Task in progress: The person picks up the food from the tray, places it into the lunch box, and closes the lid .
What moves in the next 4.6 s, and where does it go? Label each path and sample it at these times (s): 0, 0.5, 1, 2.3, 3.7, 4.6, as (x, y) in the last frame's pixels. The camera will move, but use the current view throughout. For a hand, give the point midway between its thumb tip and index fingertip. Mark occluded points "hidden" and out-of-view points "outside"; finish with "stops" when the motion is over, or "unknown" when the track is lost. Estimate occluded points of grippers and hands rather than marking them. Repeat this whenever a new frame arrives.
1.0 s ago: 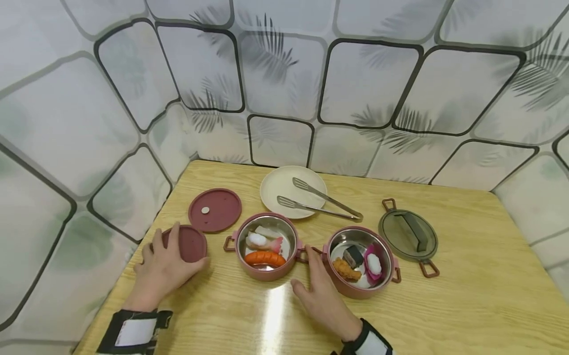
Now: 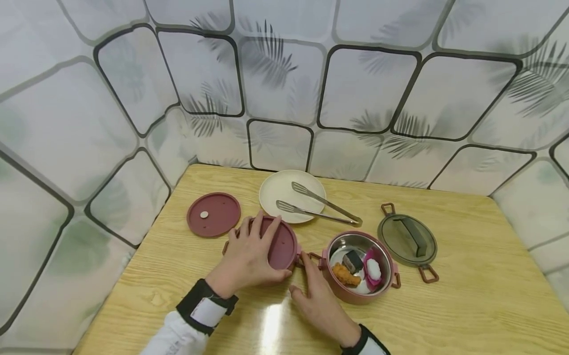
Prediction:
left hand: (285, 243) (285, 241) (282, 243) (271, 248) stops
right hand: (296, 266) (297, 266) (294, 260) (267, 229) (261, 234) (267, 229)

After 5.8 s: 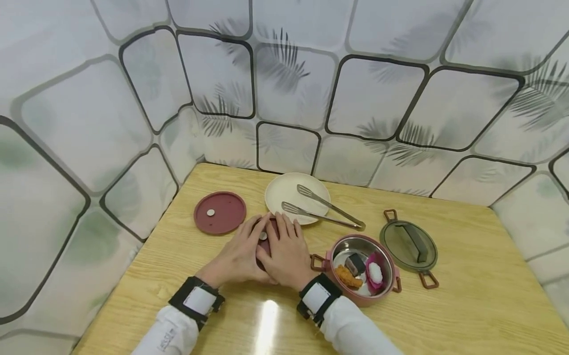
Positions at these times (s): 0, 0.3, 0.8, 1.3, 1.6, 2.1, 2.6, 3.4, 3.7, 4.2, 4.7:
maroon round inner lid with white valve: (220, 213) (220, 213) (220, 213) (220, 213) (220, 213) (220, 213) (220, 213) (224, 213) (223, 213) (219, 202) (259, 201)
left hand: (273, 246) (276, 244) (277, 247) (276, 244) (276, 245) (275, 246) (262, 228) (232, 212) (227, 211) (223, 200) (262, 203)
right hand: (261, 229) (264, 227) (269, 228) (274, 230) (275, 230) (276, 230) (276, 231) (277, 231) (277, 232) (274, 230) (290, 206)

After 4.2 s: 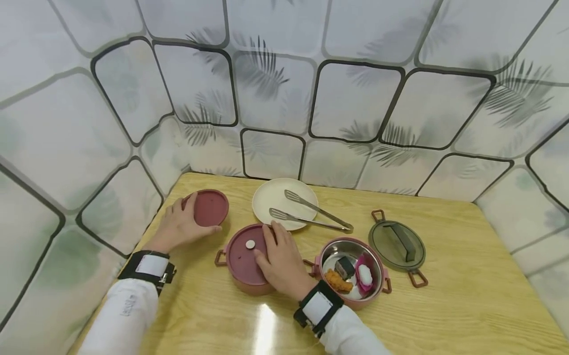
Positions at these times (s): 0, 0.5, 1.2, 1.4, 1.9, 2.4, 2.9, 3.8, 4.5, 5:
maroon round inner lid with white valve: (204, 211) (242, 209) (306, 236) (325, 249) (346, 263) (354, 269) (352, 268) stops
left hand: (208, 209) (246, 211) (313, 244) (326, 251) (351, 265) (363, 271) (359, 270) (359, 273) (358, 268) (353, 268)
right hand: (260, 237) (274, 213) (301, 230) (317, 234) (346, 244) (358, 248) (358, 245) (361, 242) (350, 245) (347, 245)

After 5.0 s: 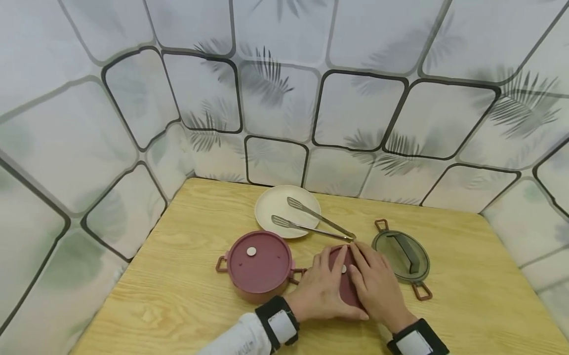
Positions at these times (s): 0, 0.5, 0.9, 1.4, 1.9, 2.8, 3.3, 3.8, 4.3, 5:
maroon round inner lid with white valve: (350, 279) (348, 279) (348, 279) (350, 280) (351, 279) (353, 287) (360, 290) (352, 274) (304, 257) (264, 250)
pink steel-lined lunch box bowl: (350, 286) (350, 286) (350, 286) (350, 286) (350, 286) (348, 301) (354, 306) (341, 310) (285, 284) (247, 267)
left hand: (354, 277) (352, 280) (357, 282) (355, 284) (356, 283) (346, 288) (349, 290) (339, 276) (293, 259) (254, 255)
right hand: (348, 254) (347, 254) (348, 253) (362, 254) (361, 254) (372, 286) (377, 295) (372, 282) (323, 264) (282, 256)

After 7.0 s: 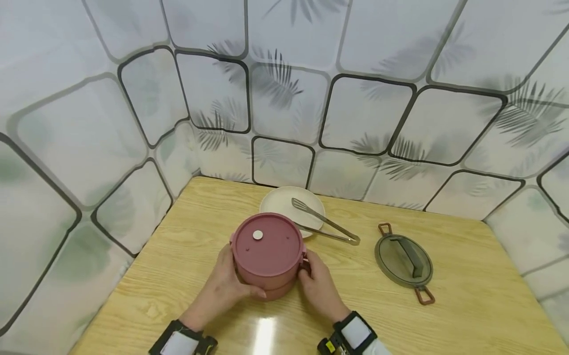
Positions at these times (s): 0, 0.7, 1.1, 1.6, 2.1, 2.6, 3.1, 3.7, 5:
left hand: (257, 262) (260, 258) (258, 259) (258, 260) (251, 257) (242, 260) (251, 262) (243, 257) (250, 248)
right hand: (298, 256) (299, 248) (290, 251) (291, 251) (305, 248) (315, 259) (308, 260) (334, 255) (394, 255)

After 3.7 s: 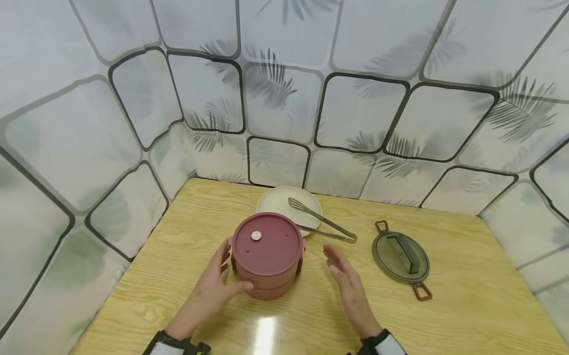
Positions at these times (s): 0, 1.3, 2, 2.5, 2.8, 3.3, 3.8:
smoky transparent lid with handle and clips: (401, 257) (400, 257) (362, 226) (301, 231) (280, 241) (267, 244) (262, 241)
right hand: (331, 254) (391, 252) (357, 233) (301, 241) (281, 251) (271, 259) (264, 252)

